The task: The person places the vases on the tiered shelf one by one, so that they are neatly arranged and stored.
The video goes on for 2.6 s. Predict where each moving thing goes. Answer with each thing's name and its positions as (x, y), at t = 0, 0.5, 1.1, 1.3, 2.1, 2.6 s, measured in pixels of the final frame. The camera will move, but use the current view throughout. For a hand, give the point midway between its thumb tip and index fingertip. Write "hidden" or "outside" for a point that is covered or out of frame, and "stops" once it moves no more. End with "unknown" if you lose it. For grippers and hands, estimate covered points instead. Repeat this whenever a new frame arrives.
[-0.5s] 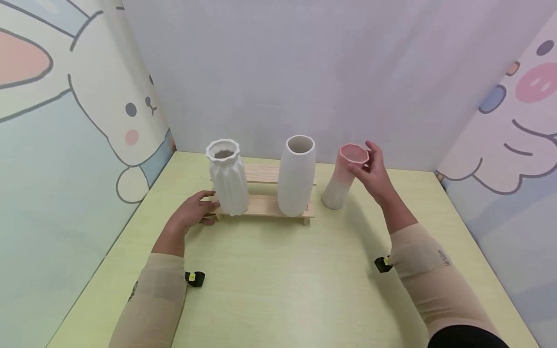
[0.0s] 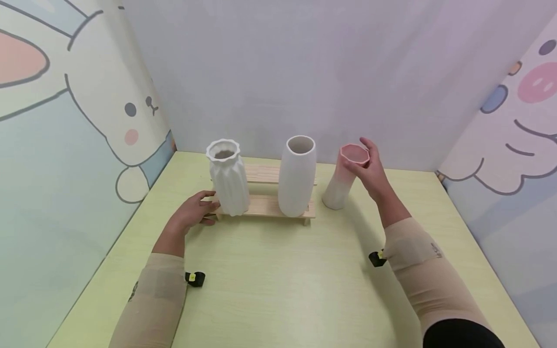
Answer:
pink and white gradient vase: (344, 177) (344, 176) (344, 177) (344, 176) (347, 175) (354, 167)
right hand: (356, 148) (352, 150) (353, 150) (353, 150) (356, 145) (365, 131)

